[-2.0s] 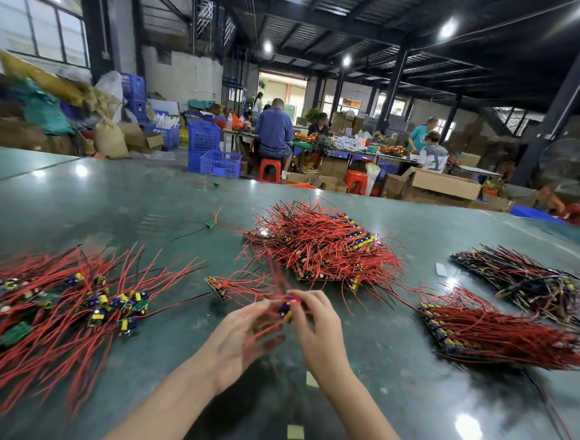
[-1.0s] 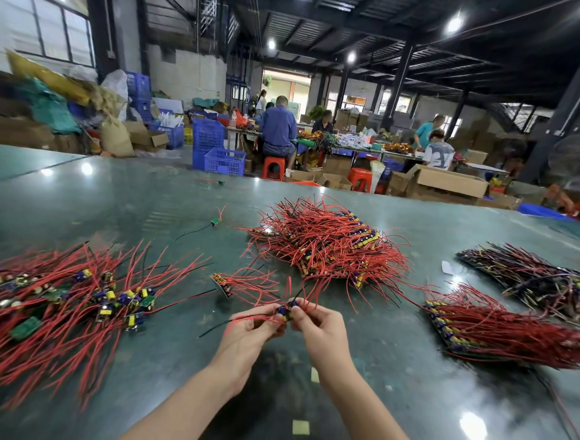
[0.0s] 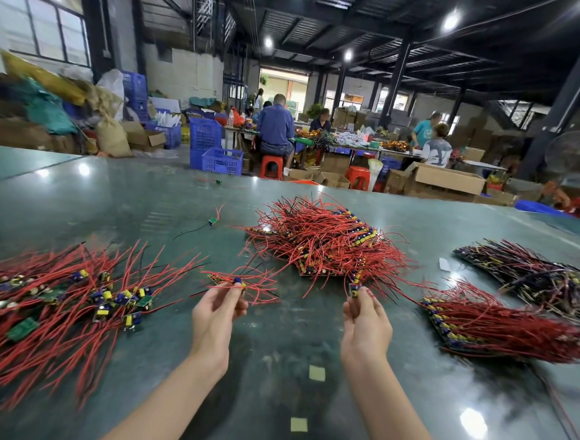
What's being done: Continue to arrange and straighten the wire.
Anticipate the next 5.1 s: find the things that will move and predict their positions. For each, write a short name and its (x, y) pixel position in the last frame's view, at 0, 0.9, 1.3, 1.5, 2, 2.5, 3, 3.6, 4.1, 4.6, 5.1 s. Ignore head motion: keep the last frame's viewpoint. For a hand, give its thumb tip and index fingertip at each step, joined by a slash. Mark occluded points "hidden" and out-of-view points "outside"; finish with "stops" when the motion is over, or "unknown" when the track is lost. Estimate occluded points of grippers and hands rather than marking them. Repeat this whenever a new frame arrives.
small circuit board with red and black wires: (238, 283) (285, 310) (277, 313) (282, 315) (289, 321) (282, 331) (280, 334) (270, 333) (276, 344) (277, 348) (272, 342)
small circuit board with red and black wires: (354, 289) hidden hidden hidden hidden hidden hidden hidden (271, 314) stops
left hand: (238, 287)/(240, 285) (289, 322)/(286, 313) (280, 308)/(287, 308) (283, 313)/(292, 309) (292, 325)/(293, 317) (288, 317)/(298, 327) (289, 308)/(294, 330) (279, 318)/(280, 333) (293, 321)/(292, 338) (296, 324)/(295, 344) (291, 322)/(290, 337)
right hand: (358, 289)/(362, 289) (290, 304)/(284, 293) (285, 308)/(279, 302) (288, 307)/(281, 303) (295, 302)/(288, 289) (285, 305)/(282, 304) (298, 294)/(294, 298) (310, 288)/(307, 291) (321, 284)/(322, 282) (328, 283)/(328, 285) (328, 285)/(334, 285)

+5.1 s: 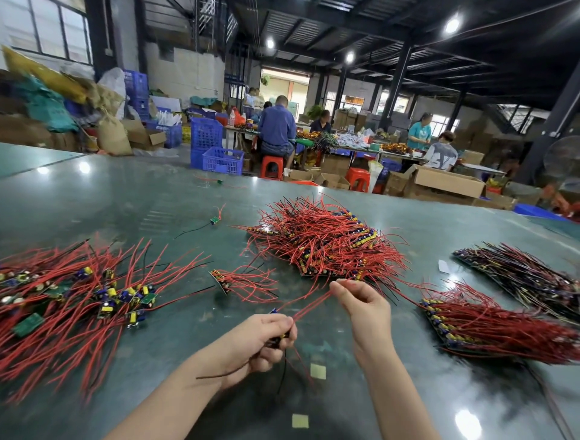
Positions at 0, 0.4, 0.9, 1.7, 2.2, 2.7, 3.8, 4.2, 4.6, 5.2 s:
small circuit board with red and black wires: (275, 340) (272, 341) (278, 346) (281, 317) (275, 308) (273, 312) (233, 283) (226, 282) (214, 276) (211, 279)
left hand: (293, 320)/(292, 335) (287, 320)/(286, 338) (297, 328)/(295, 347) (280, 303)/(292, 300) (271, 298)/(287, 298) (271, 302)/(283, 300) (231, 276)/(242, 271) (222, 274)/(232, 270) (210, 269)/(219, 265) (206, 272)/(215, 267)
right hand: (330, 285)/(335, 285) (336, 282)/(332, 285) (345, 278)/(343, 280) (281, 304)/(278, 326) (275, 322)/(273, 329) (271, 329)/(276, 345) (274, 327)/(266, 332) (281, 332)/(267, 340) (272, 325)/(265, 318) (267, 328)/(260, 337)

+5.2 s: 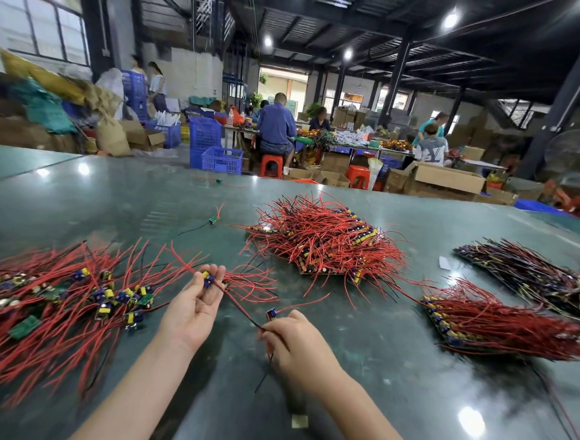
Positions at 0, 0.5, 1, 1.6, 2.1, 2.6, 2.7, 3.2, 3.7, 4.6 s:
small circuit board with red and black wires: (208, 279) (211, 278) (266, 299) (266, 304) (249, 293) (219, 282) (216, 279) (213, 280) (236, 287) (282, 327)
left hand: (203, 272)/(212, 267) (206, 271)/(217, 268) (262, 289)/(278, 286) (266, 290)/(276, 289) (248, 282)/(256, 279) (217, 270)/(225, 269) (214, 267)/(221, 266) (209, 266)/(219, 267) (239, 275)/(247, 278) (290, 322)/(284, 318)
right hand: (265, 327)/(258, 337) (250, 346)/(242, 360) (269, 310)/(262, 320) (265, 322)/(262, 328) (259, 330)/(257, 336) (251, 340)/(245, 348) (250, 339)/(251, 352) (258, 325)/(261, 332) (282, 295)/(270, 327) (282, 306)/(282, 318)

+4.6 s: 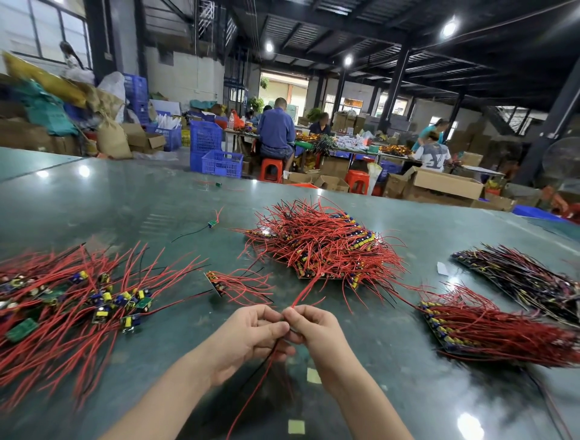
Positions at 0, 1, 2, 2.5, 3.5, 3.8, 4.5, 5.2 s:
small circuit board with red and black wires: (269, 318) (269, 318) (283, 309) (301, 321) (295, 321) (294, 326) (278, 337) (282, 340)
short strip of wired circuit boards: (216, 283) (216, 283) (285, 297) (280, 301) stops
left hand: (288, 327)/(282, 323) (202, 303)/(199, 279) (289, 317)/(284, 309) (298, 319)/(310, 329) (292, 322)/(297, 318) (293, 322)/(302, 323) (286, 331)/(298, 329) (300, 318)/(295, 345)
right hand: (280, 311)/(280, 323) (301, 306)/(287, 308) (293, 304)/(287, 303) (296, 297)/(289, 305) (309, 293)/(302, 291) (287, 310)/(288, 311) (291, 309)/(289, 310) (303, 300)/(302, 303)

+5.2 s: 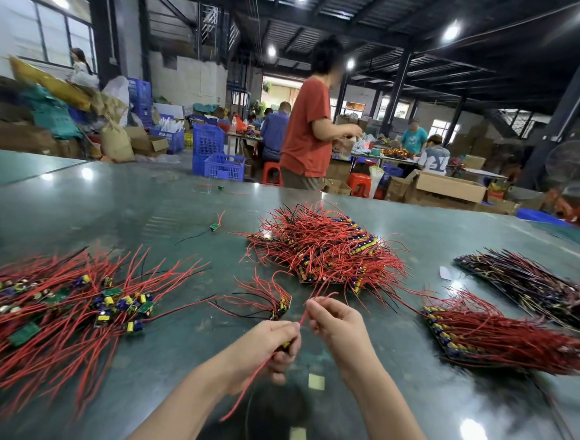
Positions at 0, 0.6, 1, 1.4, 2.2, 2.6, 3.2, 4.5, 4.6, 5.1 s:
small circuit board with red and black wires: (284, 345) (271, 336) (273, 339) (273, 340) (279, 347) (268, 318) (273, 323) (241, 295) (243, 297) (235, 294)
left hand: (302, 323)/(296, 350) (288, 319)/(287, 337) (293, 318)/(298, 331) (294, 317)/(286, 339) (297, 329)/(297, 348) (273, 300)/(278, 295) (282, 311)/(279, 312) (251, 292)/(250, 289) (251, 291)/(250, 289) (237, 282)/(236, 280)
right hand: (305, 305)/(303, 308) (299, 306)/(296, 298) (303, 303)/(303, 305) (310, 299)/(307, 298) (342, 287)/(338, 287) (281, 314)/(273, 331) (274, 328)/(266, 336) (264, 341)/(261, 355) (266, 339)/(259, 352) (263, 348)/(258, 360)

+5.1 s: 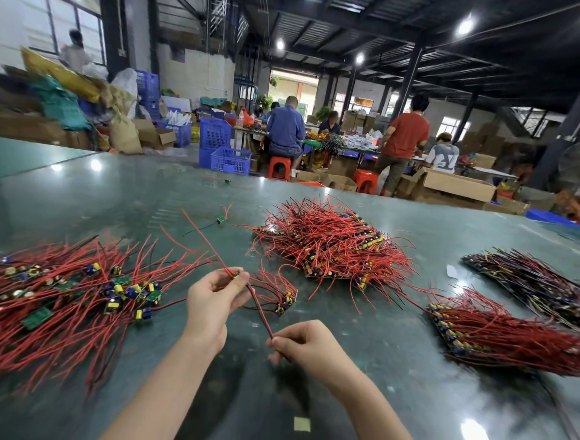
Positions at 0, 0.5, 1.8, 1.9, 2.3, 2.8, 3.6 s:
small circuit board with red and black wires: (245, 284) (224, 272) (167, 288) stops
short strip of wired circuit boards: (286, 301) (286, 301) (286, 301) (286, 301) (286, 328) (295, 311) (292, 312)
left hand: (245, 274)/(244, 272) (223, 265)/(221, 265) (230, 285)/(233, 266) (270, 312)/(270, 283) (268, 322)/(275, 320) (263, 292)/(266, 263) (283, 316)/(285, 309)
right hand: (269, 339)/(265, 351) (281, 319)/(274, 323) (298, 313)/(285, 313) (300, 316)/(288, 313) (299, 322)/(302, 306) (296, 311)/(293, 295) (297, 306)/(301, 289)

